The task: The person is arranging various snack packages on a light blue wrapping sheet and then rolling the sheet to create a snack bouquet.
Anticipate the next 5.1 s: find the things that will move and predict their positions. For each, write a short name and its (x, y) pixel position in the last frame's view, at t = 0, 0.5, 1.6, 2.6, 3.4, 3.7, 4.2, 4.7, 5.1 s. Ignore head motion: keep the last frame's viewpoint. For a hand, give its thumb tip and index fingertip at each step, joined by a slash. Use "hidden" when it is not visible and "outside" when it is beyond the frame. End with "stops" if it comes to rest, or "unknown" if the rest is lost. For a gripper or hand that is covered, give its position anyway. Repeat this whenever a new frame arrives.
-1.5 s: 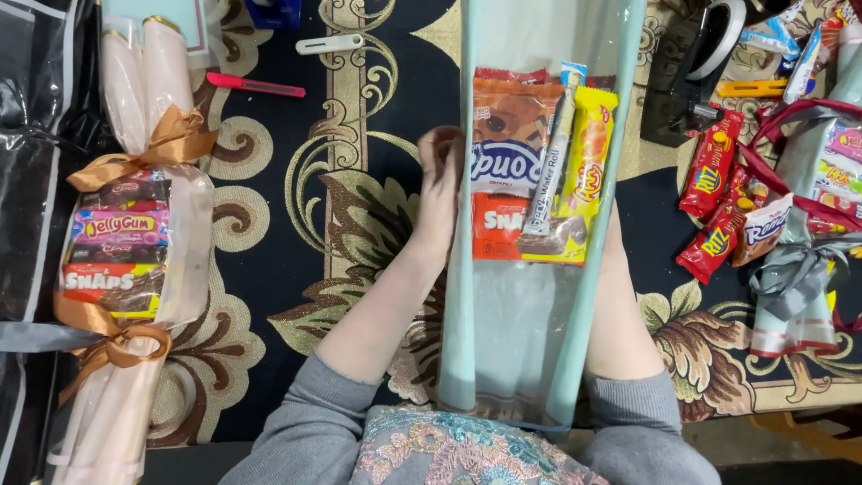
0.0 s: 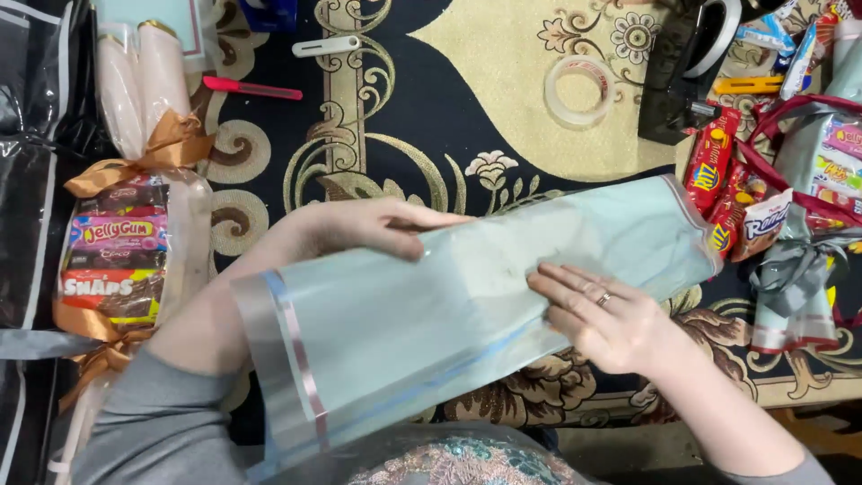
light blue wrapping sheet bundle with snacks and clear film: (485, 299) (485, 286) (480, 292) (480, 295) (477, 297) (474, 299) (473, 299) (467, 300) (477, 301)
left hand: (429, 257)/(468, 220) (440, 255)/(444, 242) (426, 245)/(441, 239) (499, 291)/(498, 241) (403, 243)/(424, 228) (395, 243)/(418, 238) (392, 233)/(412, 237) (444, 312)/(442, 236) (433, 377)/(461, 270)
right hand: (538, 314)/(543, 312) (462, 325)/(469, 319) (522, 242)/(521, 227) (512, 229)/(504, 225) (547, 268)/(539, 240) (544, 270)/(532, 250) (555, 269)/(535, 261) (551, 268)/(531, 262) (553, 278)/(531, 260)

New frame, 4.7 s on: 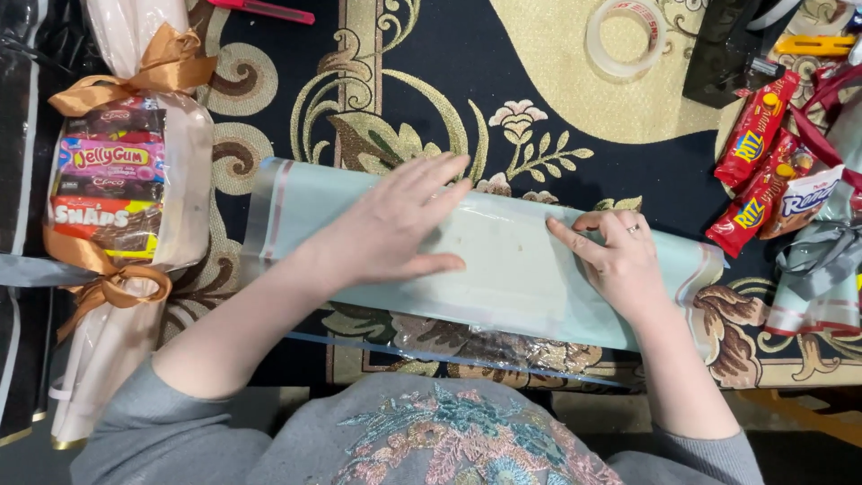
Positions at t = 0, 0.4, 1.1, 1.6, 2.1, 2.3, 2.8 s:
light blue wrapping sheet bundle with snacks and clear film: (482, 261) (492, 263) (497, 226) (496, 216) stops
left hand: (459, 271)/(464, 190) (441, 337)/(480, 229) (444, 278)/(479, 191) (466, 279)/(478, 182) (459, 277)/(479, 185) (462, 278)/(479, 186) (487, 276)/(478, 182)
right hand: (573, 235)/(553, 226) (575, 245)/(554, 224) (485, 342)/(483, 323) (489, 330)/(495, 314) (505, 295)/(505, 286) (500, 292)/(495, 284) (485, 274)/(488, 267)

